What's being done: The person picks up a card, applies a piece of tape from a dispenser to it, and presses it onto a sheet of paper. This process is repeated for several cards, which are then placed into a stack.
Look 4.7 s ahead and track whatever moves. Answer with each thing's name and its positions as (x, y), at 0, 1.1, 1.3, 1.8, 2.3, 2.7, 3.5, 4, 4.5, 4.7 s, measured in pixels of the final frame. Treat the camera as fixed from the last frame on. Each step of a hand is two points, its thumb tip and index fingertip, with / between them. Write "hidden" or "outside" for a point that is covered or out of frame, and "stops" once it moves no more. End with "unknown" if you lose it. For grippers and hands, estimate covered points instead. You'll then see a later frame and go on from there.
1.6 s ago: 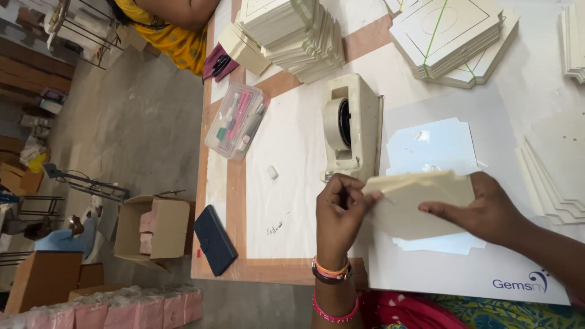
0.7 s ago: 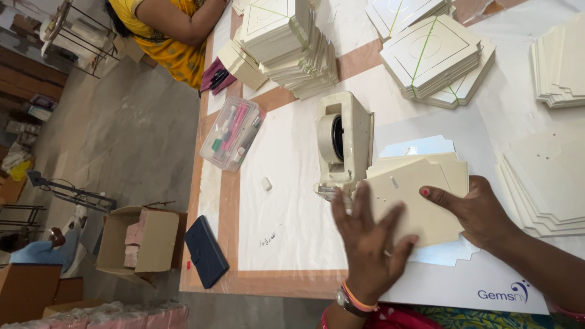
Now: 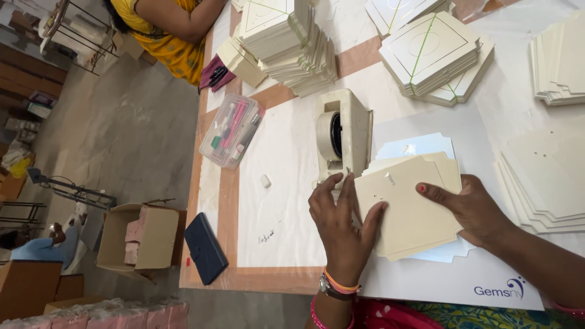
bunch of cream cards: (420, 199) (415, 195) (418, 195) (415, 198) (428, 200) (432, 190) (498, 110) (449, 136) (426, 174) (425, 172)
cream card: (408, 207) (404, 206) (401, 205) (401, 208) (385, 206) (390, 204) (369, 226) (397, 228) hidden hidden
cream card: hidden hidden hidden hidden hidden hidden (484, 112) (442, 129) (405, 171) (402, 170)
left hand: (384, 203)/(351, 175) (393, 207)/(377, 179) (384, 209)/(374, 189) (372, 207)/(346, 187) (343, 204)/(335, 199) (343, 206)/(340, 200) (332, 218)/(330, 213) (305, 190)/(302, 182) (313, 168)/(315, 168) (313, 171)/(314, 167)
right hand: (424, 188)/(415, 185) (418, 199)/(419, 193) (421, 194)/(418, 189) (419, 192)/(413, 189) (421, 188)/(417, 186) (426, 178)/(425, 173) (545, 108)/(542, 93) (484, 123)/(490, 102) (440, 157)/(439, 157) (438, 155)/(437, 156)

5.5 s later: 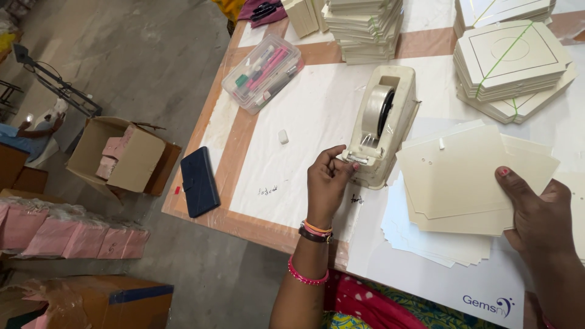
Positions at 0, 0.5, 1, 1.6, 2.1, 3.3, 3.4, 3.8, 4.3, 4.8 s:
bunch of cream cards: (475, 181) (466, 187) (447, 201) (441, 202) (446, 204) (445, 199) (446, 200) (518, 158) (508, 163) (474, 177)
cream card: (455, 172) (447, 178) (428, 197) (417, 202) (415, 200) (421, 197) (414, 194) (349, 168) (439, 239) hidden
cream card: hidden hidden hidden hidden hidden hidden hidden hidden (514, 159) (477, 169)
left hand: (355, 164)/(345, 148) (357, 192)/(340, 150) (386, 184)/(366, 152) (389, 182)/(364, 154) (398, 186)/(360, 158) (392, 182)/(368, 164) (381, 177)/(361, 167) (300, 158)/(300, 152) (435, 178)/(398, 137) (357, 158)/(346, 136)
right hand: (503, 170)/(503, 166) (494, 179)/(489, 177) (460, 198)/(455, 198) (450, 212)/(449, 206) (462, 211)/(468, 202) (471, 189)/(465, 185) (454, 201)/(457, 190) (517, 173)/(545, 149) (544, 163)/(551, 149) (490, 180)/(485, 164)

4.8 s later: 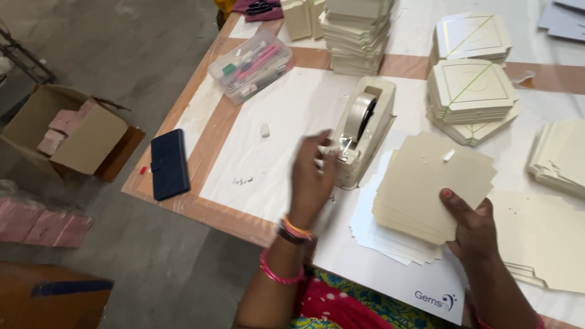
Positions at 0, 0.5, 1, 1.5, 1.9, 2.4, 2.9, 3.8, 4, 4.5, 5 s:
bunch of cream cards: (433, 189) (434, 183) (434, 180) (429, 180) (404, 201) (402, 201) (398, 198) (394, 208) (396, 203) (502, 166) (390, 235)
cream card: (437, 183) (442, 180) (443, 177) (438, 176) (408, 201) (401, 205) (397, 201) (391, 209) (381, 197) (399, 222) (397, 191)
cream card: hidden hidden hidden hidden hidden hidden hidden hidden hidden (506, 168) (389, 237)
left hand: (341, 155)/(333, 133) (337, 142)/(335, 145) (330, 153)/(324, 138) (327, 160)/(323, 145) (329, 179)/(324, 150) (384, 180)/(369, 147) (387, 178)/(365, 146) (368, 172)/(366, 159) (347, 165)/(344, 155) (390, 192)/(390, 189) (333, 149)/(328, 154)
right hand: (447, 193)/(443, 180) (448, 187)/(445, 176) (446, 184)/(445, 173) (440, 185)/(441, 174) (414, 205)/(412, 196) (400, 209)/(399, 202) (392, 215)/(391, 213) (404, 206)/(398, 200) (397, 213)/(397, 202) (504, 177)/(529, 163) (401, 236)/(401, 219)

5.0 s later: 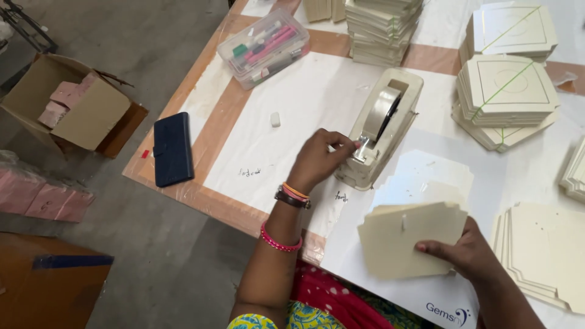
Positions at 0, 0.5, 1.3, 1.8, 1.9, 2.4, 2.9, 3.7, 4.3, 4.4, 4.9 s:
bunch of cream cards: (411, 239) (432, 227) (449, 202) (450, 201) (448, 199) (449, 203) (442, 202) (445, 201) (448, 206) (447, 205) (456, 218)
cream card: (409, 242) (430, 229) (449, 204) (449, 203) (446, 201) (446, 207) (437, 206) (441, 204) (446, 208) (444, 207) (406, 180)
left hand: (357, 146)/(350, 151) (366, 149)/(356, 126) (354, 162)/(350, 143) (345, 162)/(350, 140) (360, 176)/(356, 136) (426, 187)/(415, 152) (424, 184)/(409, 151) (435, 203)/(395, 155) (415, 174)/(399, 138) (427, 185)/(413, 141) (385, 162)/(376, 151)
right hand: (423, 243)/(424, 223) (439, 234)/(439, 212) (456, 209)/(462, 193) (456, 206)/(461, 194) (453, 206)/(459, 195) (433, 211)/(438, 202) (427, 212)/(436, 202) (437, 211)/(443, 202) (446, 214)/(453, 198) (447, 213)/(454, 197) (455, 215)/(457, 204)

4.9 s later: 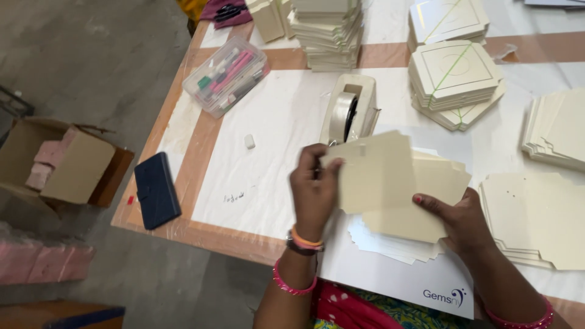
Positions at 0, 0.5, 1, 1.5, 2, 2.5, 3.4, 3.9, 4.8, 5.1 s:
bunch of cream cards: (420, 201) (513, 155) (402, 230) (329, 216) (337, 218) (387, 211) (396, 225) (397, 226) (424, 250) (414, 253)
cream card: (370, 174) (406, 207) (404, 192) stops
cream card: hidden (516, 156) (398, 233) (317, 222) (329, 220) (381, 215) (387, 228) (382, 228) (406, 247) (401, 248)
left hand: (343, 162)/(333, 152) (390, 179)/(386, 159) (328, 153)/(328, 153) (324, 146)/(325, 149) (322, 168)/(311, 148) (309, 173)/(311, 156) (377, 214)/(363, 179) (381, 218)/(344, 182) (389, 229)/(377, 188) (387, 228)/(375, 192)
right hand: (418, 199)/(420, 188) (514, 160)/(548, 153) (406, 229)/(412, 213) (332, 223)/(324, 190) (343, 221)/(340, 193) (389, 212)/(391, 206) (382, 235)/(384, 229) (386, 240)/(396, 229) (426, 250)/(431, 242) (424, 253)/(428, 248)

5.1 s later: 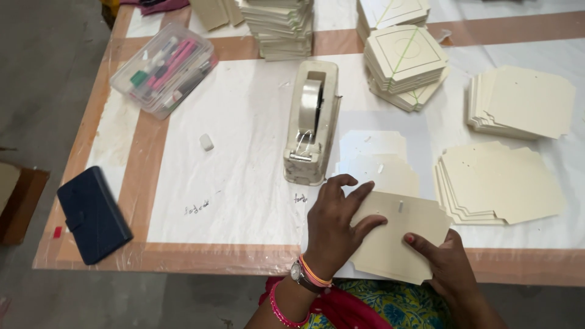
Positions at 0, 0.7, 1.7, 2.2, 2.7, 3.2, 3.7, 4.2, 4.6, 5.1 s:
bunch of cream cards: (400, 236) (471, 261) (326, 240) (324, 241) (373, 221) (381, 230) (381, 239) (379, 240) (378, 244) (391, 241)
cream card: (399, 238) (402, 198) (400, 209) stops
left hand: (385, 220)/(368, 184) (371, 170)/(367, 155) (301, 146)/(299, 145) (295, 163)/(284, 146) (289, 168)/(289, 150) (338, 220)/(329, 180) (354, 224)/(331, 187) (368, 232)/(316, 192) (365, 224)/(324, 188) (364, 227)/(351, 200)
right hand: (412, 235)/(411, 228) (486, 266)/(492, 261) (340, 239)/(325, 193) (335, 240)/(316, 201) (387, 223)/(385, 205) (390, 240)/(389, 232) (382, 261)/(376, 248) (390, 264)/(386, 253) (391, 251)/(391, 235) (409, 247)/(405, 230)

